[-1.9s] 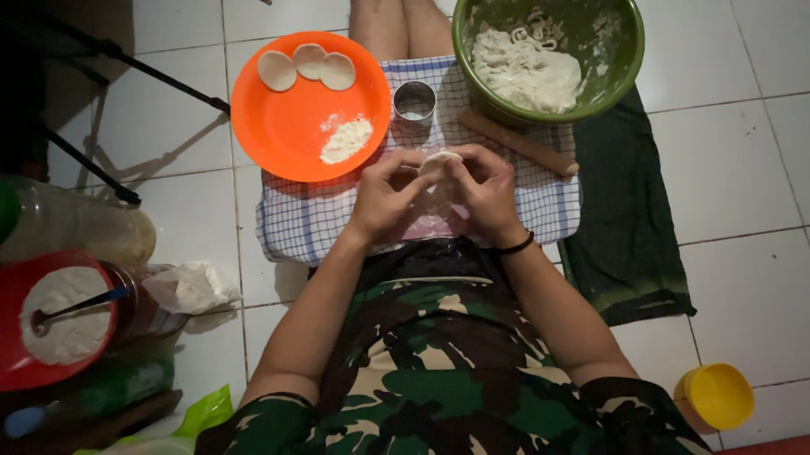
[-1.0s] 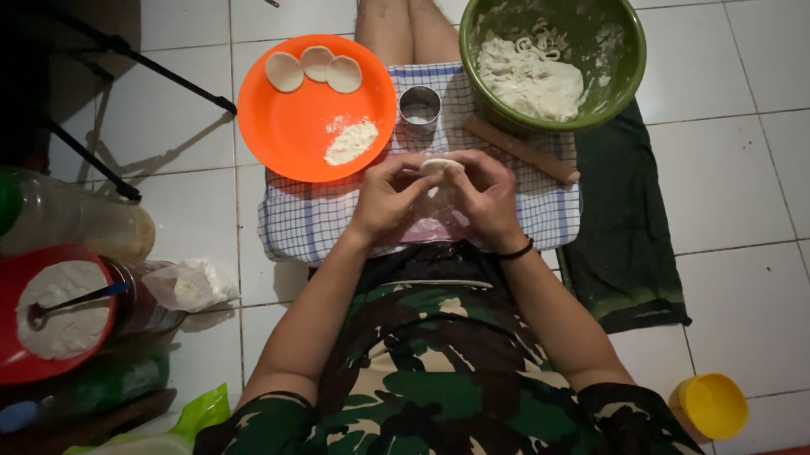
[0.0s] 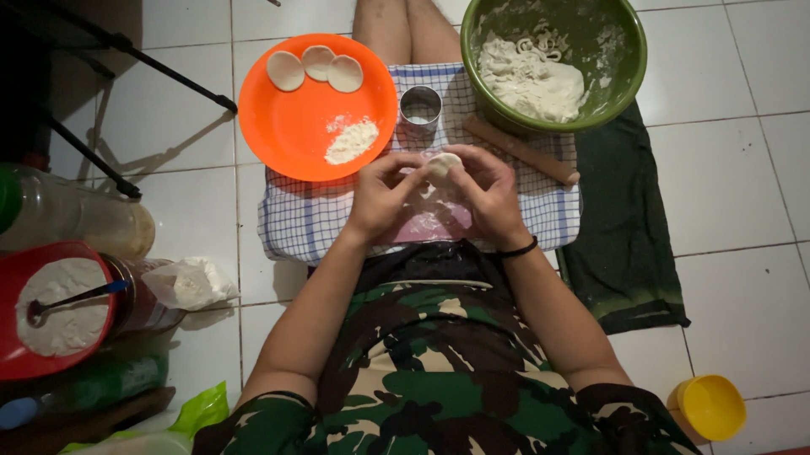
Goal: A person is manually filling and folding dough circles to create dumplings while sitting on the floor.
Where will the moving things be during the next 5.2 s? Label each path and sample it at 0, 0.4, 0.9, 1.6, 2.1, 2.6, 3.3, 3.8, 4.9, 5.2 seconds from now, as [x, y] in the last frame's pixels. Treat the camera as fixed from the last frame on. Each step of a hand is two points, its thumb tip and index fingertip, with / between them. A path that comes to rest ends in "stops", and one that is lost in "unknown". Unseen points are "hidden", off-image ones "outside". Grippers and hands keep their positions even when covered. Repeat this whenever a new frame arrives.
left hand: [426, 159]/[423, 152] [429, 172]/[430, 156] [433, 176]/[433, 162] [436, 170]/[435, 158] [444, 176]/[437, 165] [444, 188]/[441, 180] [439, 169]/[439, 163] [452, 195]/[444, 168] [428, 162]/[424, 148] [428, 163]/[424, 158]
right hand: [447, 167]/[444, 147] [444, 175]/[448, 165] [449, 169]/[446, 148] [446, 173]/[444, 168] [453, 166]/[449, 155] [441, 180]/[443, 176] [441, 171]/[436, 159] [446, 166]/[447, 160] [444, 170]/[442, 144] [429, 179]/[434, 169]

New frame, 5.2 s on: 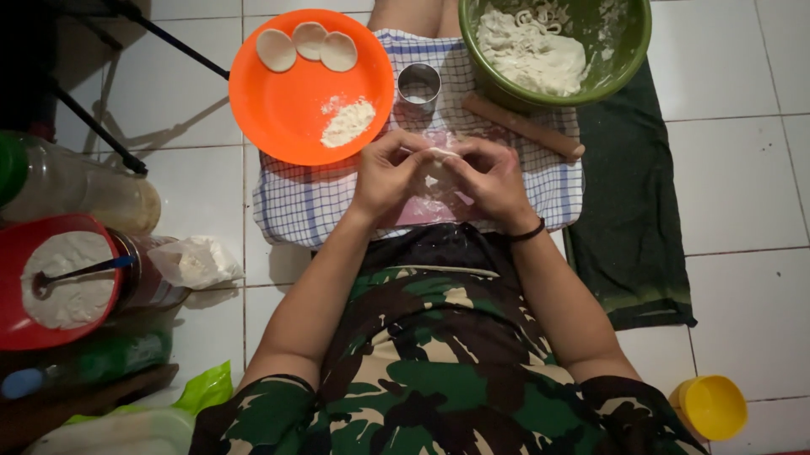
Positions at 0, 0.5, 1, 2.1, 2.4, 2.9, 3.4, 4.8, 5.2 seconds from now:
small white dough circle: [440, 154] [446, 144] [444, 151] [443, 153] [449, 151] [440, 152] [443, 147] [406, 127] [323, 86]
left hand: [435, 147]/[432, 142] [435, 149]/[430, 129] [444, 151]/[438, 139] [440, 151]/[436, 149] [447, 167]/[440, 130] [435, 155]/[431, 142] [437, 152]/[432, 139] [394, 123]/[391, 120] [330, 93]/[324, 90]
right hand: [436, 163]/[441, 153] [452, 155]/[451, 122] [445, 158]/[450, 150] [445, 161]/[442, 137] [452, 156]/[453, 148] [442, 157]/[441, 136] [447, 151]/[447, 140] [456, 156]/[447, 137] [458, 151]/[445, 143]

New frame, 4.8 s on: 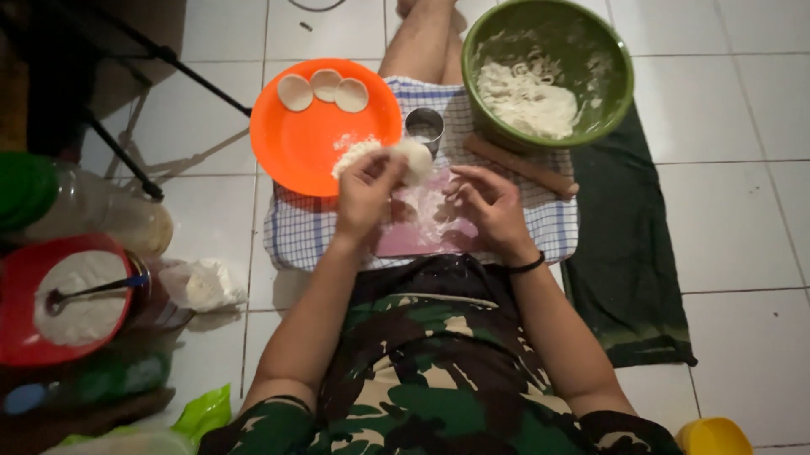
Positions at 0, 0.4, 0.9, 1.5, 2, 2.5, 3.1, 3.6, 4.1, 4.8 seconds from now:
small white dough circle: [413, 159] [337, 121] [350, 142] [440, 177] [446, 176] [442, 175] [439, 176] [450, 183] [439, 173] [440, 173]
left hand: [401, 156]/[399, 152] [342, 127]/[337, 124] [352, 143]/[347, 143] [434, 165]/[435, 160] [438, 170]/[436, 159] [431, 170]/[428, 148] [433, 168]/[430, 151] [451, 183]/[444, 174] [431, 168]/[431, 163] [449, 182]/[441, 170]
right hand: [459, 187]/[452, 169] [462, 182]/[449, 174] [465, 178]/[453, 172] [454, 187]/[449, 172] [460, 176]/[463, 163] [444, 191]/[445, 184] [441, 191]/[445, 167] [444, 195]/[447, 189] [449, 190]/[446, 170] [448, 187]/[448, 180]

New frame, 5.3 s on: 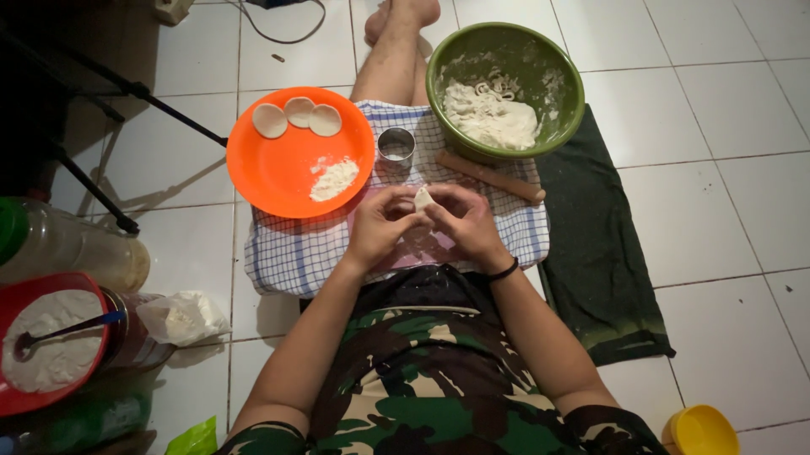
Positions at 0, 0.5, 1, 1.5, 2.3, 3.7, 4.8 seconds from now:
left hand: [434, 218]/[423, 188] [439, 221]/[428, 198] [421, 200]/[416, 194] [432, 215]/[429, 196] [432, 216]/[426, 192] [419, 199]/[416, 193] [420, 195]/[415, 190]

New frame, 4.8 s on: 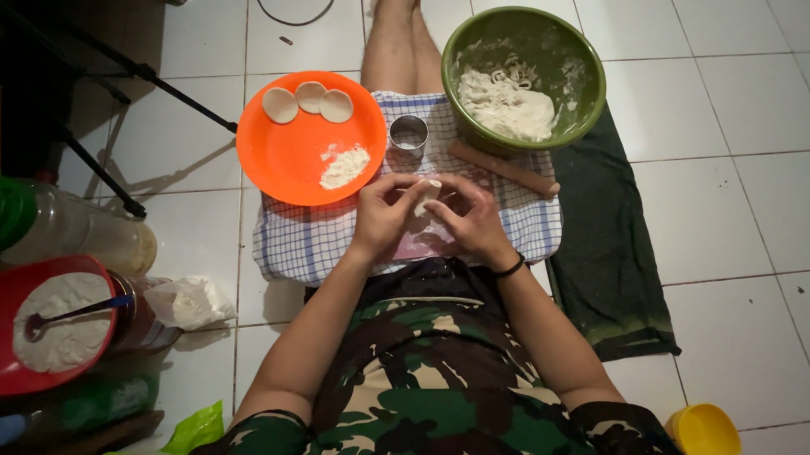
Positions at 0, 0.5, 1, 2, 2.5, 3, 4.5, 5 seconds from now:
left hand: [431, 184]/[426, 178] [436, 190]/[434, 183] [432, 198]/[425, 177] [432, 192]/[424, 174] [438, 196]/[431, 176] [429, 188]/[426, 179] [434, 195]/[432, 185] [443, 213]/[430, 175]
right hand: [425, 205]/[430, 182] [448, 185]/[444, 182] [442, 189]/[448, 171] [437, 200]/[436, 183] [440, 199]/[444, 164] [437, 199]/[434, 180] [434, 205]/[432, 197] [436, 204]/[435, 195]

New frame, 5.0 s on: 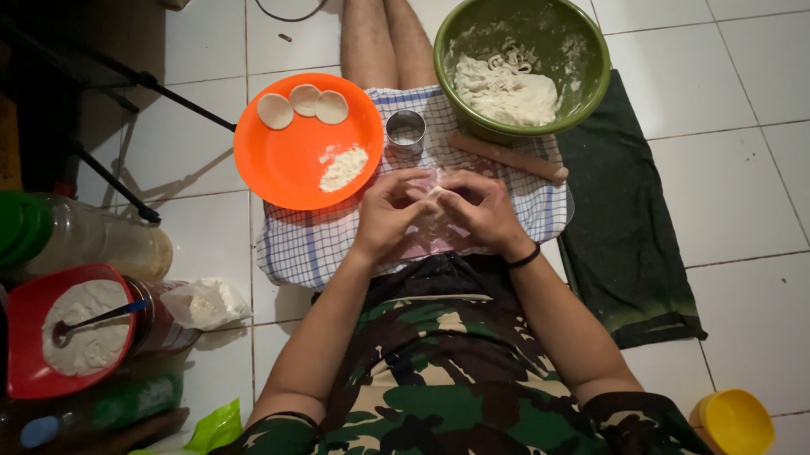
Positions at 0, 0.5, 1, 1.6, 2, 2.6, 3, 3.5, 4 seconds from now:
left hand: [444, 208]/[430, 170] [441, 196]/[431, 184] [446, 219]/[434, 207] [436, 196]/[429, 180] [425, 183]/[420, 181] [423, 184]/[423, 168] [422, 182]/[420, 167] [439, 194]/[432, 172] [435, 187]/[436, 184]
right hand: [437, 198]/[435, 189] [449, 178]/[433, 177] [436, 196]/[434, 197] [427, 202]/[433, 167] [430, 208]/[432, 171] [437, 191]/[444, 181] [442, 190]/[432, 168] [430, 194]/[430, 185] [433, 195]/[433, 184]

